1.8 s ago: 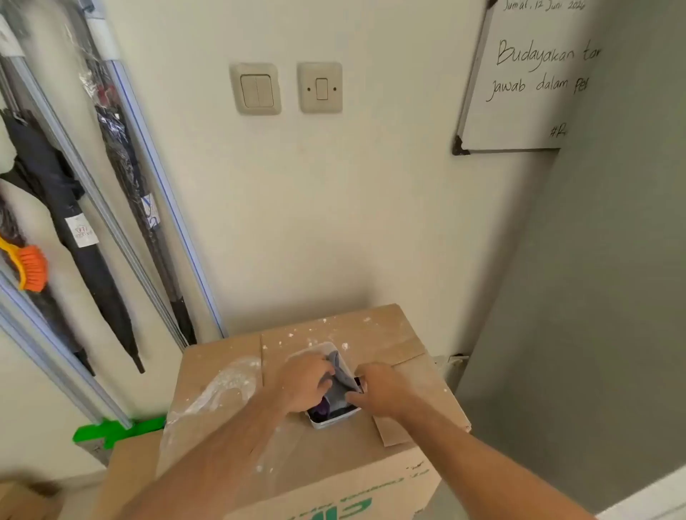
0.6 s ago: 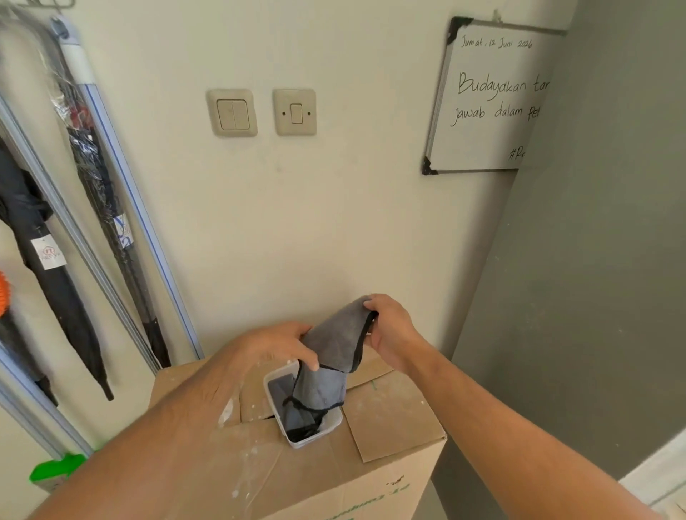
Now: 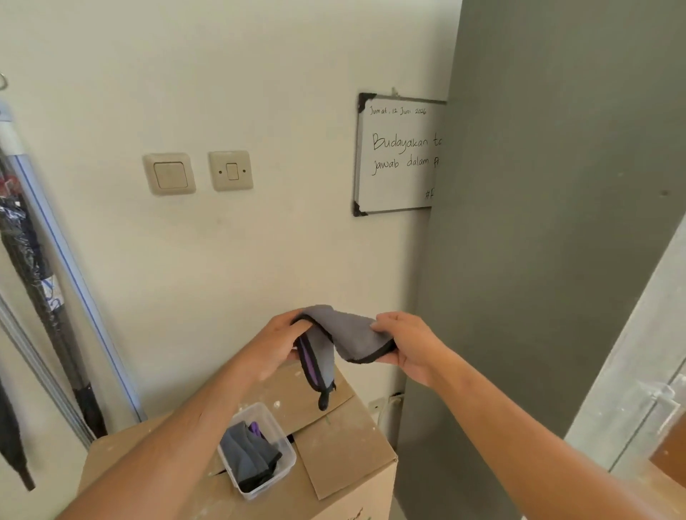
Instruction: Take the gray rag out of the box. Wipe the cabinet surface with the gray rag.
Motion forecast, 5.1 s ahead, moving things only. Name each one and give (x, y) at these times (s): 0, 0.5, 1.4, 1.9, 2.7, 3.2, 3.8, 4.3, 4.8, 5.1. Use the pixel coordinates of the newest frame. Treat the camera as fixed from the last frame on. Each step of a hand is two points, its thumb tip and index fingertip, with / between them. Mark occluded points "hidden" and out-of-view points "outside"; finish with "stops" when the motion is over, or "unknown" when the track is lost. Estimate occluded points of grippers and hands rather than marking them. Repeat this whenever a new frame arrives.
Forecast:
gray rag with black trim: (336, 338) (390, 344) (594, 324) outside outside outside outside outside outside outside
left hand: (311, 320)/(328, 312) (372, 295)/(395, 301) (581, 300)/(577, 282) outside outside outside outside outside outside outside
right hand: (371, 327)/(378, 330) (407, 301)/(401, 318) (633, 262)/(623, 284) outside outside outside outside outside outside outside

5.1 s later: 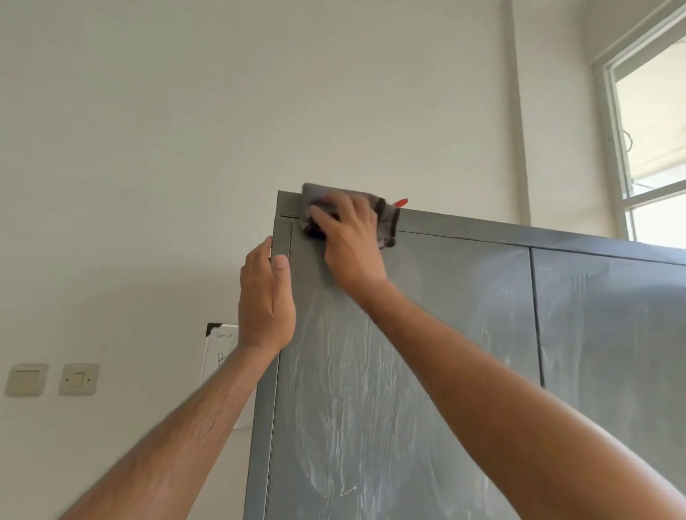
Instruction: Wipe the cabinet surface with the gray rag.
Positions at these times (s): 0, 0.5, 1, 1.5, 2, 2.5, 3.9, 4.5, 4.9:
gray rag with black trim: (348, 213) (378, 243) (420, 256) (471, 237) (486, 263) (535, 250) (594, 258) (601, 272) (621, 272)
left hand: (276, 257)/(268, 237) (306, 264)/(282, 238) (323, 277)/(300, 246) (329, 284)/(301, 246) (428, 275)/(410, 249) (430, 276)/(410, 249) (527, 279)/(508, 243) (542, 280)/(515, 244) (539, 281)/(514, 245)
right hand: (335, 230)/(319, 217) (369, 262)/(354, 250) (409, 267)/(399, 261) (461, 245)/(449, 235) (472, 278)/(463, 271) (520, 255)/(508, 247) (578, 260)/(567, 253) (586, 282)/(579, 276) (605, 280)/(596, 274)

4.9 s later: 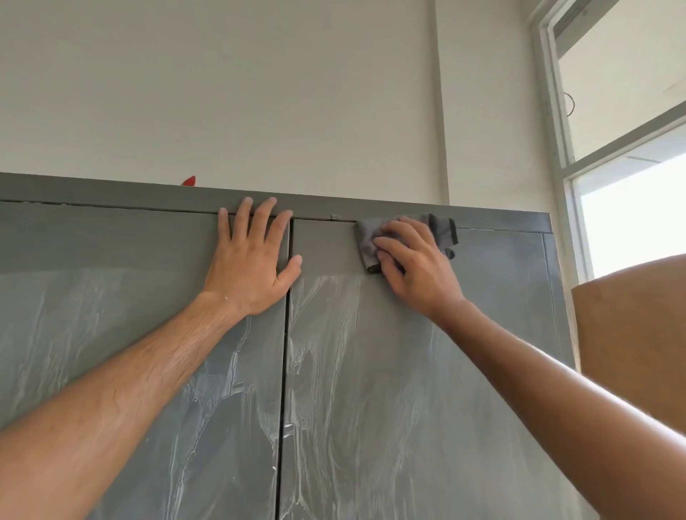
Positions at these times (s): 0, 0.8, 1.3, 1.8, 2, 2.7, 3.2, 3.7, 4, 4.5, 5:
gray rag with black trim: (403, 241) (492, 226) (474, 245) (493, 240) (537, 244) (540, 254) (524, 249) (521, 259) (516, 267) (535, 272) (512, 283)
left hand: (297, 257)/(280, 218) (356, 268)/(351, 231) (354, 269)/(348, 230) (352, 270)/(347, 229) (352, 270)/(347, 230) (355, 271)/(347, 230) (354, 272)/(347, 231) (356, 271)/(348, 230) (355, 271)/(347, 229) (355, 269)/(347, 230) (353, 265)/(348, 231)
right hand: (383, 252)/(378, 246) (466, 234)/(459, 227) (439, 240)/(442, 245) (458, 246)/(460, 237) (507, 247)/(507, 234) (522, 266)/(513, 251) (498, 259)/(493, 243) (514, 256)/(502, 242) (500, 274)/(497, 253) (519, 271)/(515, 251) (492, 288)/(490, 262)

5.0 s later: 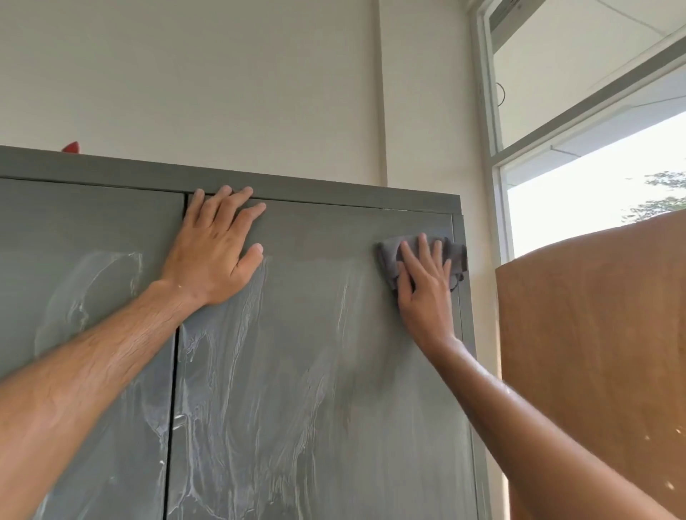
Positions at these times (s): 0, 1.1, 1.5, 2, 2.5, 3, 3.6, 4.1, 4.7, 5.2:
gray rag with black trim: (420, 263) (371, 268) (340, 285) (316, 263) (265, 251) (200, 288) (194, 245) (153, 262) (117, 270) (55, 237)
left hand: (256, 246)/(254, 209) (251, 249)/(255, 208) (251, 250)/(254, 208) (222, 248)/(248, 209) (158, 247)/(190, 220) (132, 235)/(176, 205) (94, 238)/(136, 228) (142, 312)/(153, 277) (133, 294)/(118, 273) (71, 248)/(61, 241)
right hand: (402, 268)/(402, 243) (350, 268)/(356, 253) (321, 285)/(326, 268) (301, 258)/(307, 246) (240, 245)/(248, 232) (179, 287)/(182, 272) (165, 241)/(174, 226) (189, 257)/(170, 222) (204, 213)/(182, 215) (197, 234)/(177, 224)

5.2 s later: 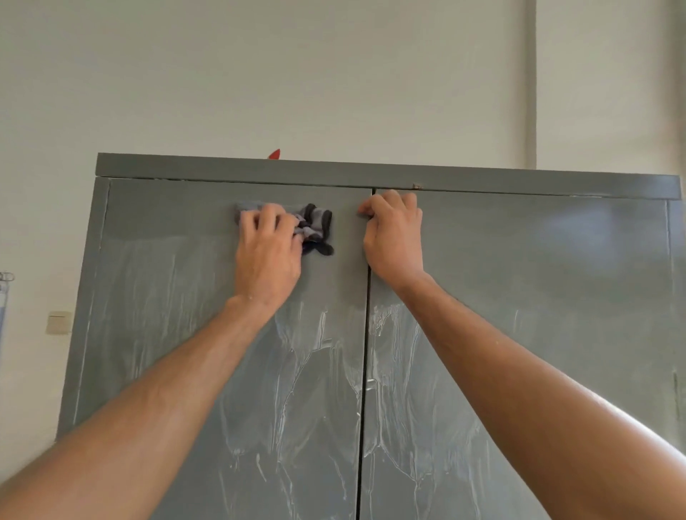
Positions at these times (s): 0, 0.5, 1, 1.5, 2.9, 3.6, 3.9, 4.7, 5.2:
gray rag with black trim: (286, 227) (282, 268) (231, 274) (176, 243) (137, 255) (134, 278) (132, 275) (168, 311) (207, 313)
left hand: (296, 236)/(289, 231) (285, 279)/(285, 274) (232, 282)/(232, 278) (174, 251)/(172, 240) (129, 262)/(133, 247) (124, 282)/(132, 268) (122, 279)/(125, 263) (161, 317)/(173, 303) (201, 314)/(210, 304)
right hand: (383, 224)/(364, 216) (348, 218)/(341, 210) (332, 220)/(325, 208) (331, 220)/(325, 208) (265, 229)/(284, 214) (261, 232)/(285, 215) (262, 230)/(285, 215) (261, 232)/(286, 216) (266, 230)/(287, 216)

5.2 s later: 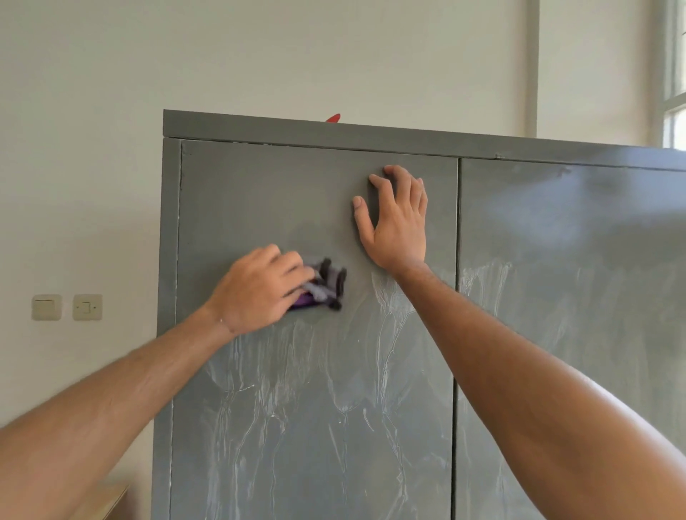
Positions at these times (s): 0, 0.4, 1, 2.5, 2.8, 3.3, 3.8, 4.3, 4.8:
gray rag with black trim: (308, 283) (262, 249) (212, 297) (328, 297) (323, 296) (365, 305) (449, 284) (477, 261) (483, 294)
left hand: (303, 284)/(308, 273) (255, 257)/(260, 242) (190, 297)/(210, 283) (314, 333)/(320, 304) (286, 295)/(296, 276) (323, 270)/(329, 241) (353, 269)/(355, 233) (399, 263)/(399, 230) (402, 263)/(397, 227)
right hand: (363, 199)/(378, 184) (362, 199)/(377, 185) (362, 200)/(378, 184) (321, 303)/(319, 284) (301, 310)/(315, 298) (357, 314)/(360, 307) (439, 289)/(441, 281) (463, 267)/(465, 263) (477, 303)/(477, 294)

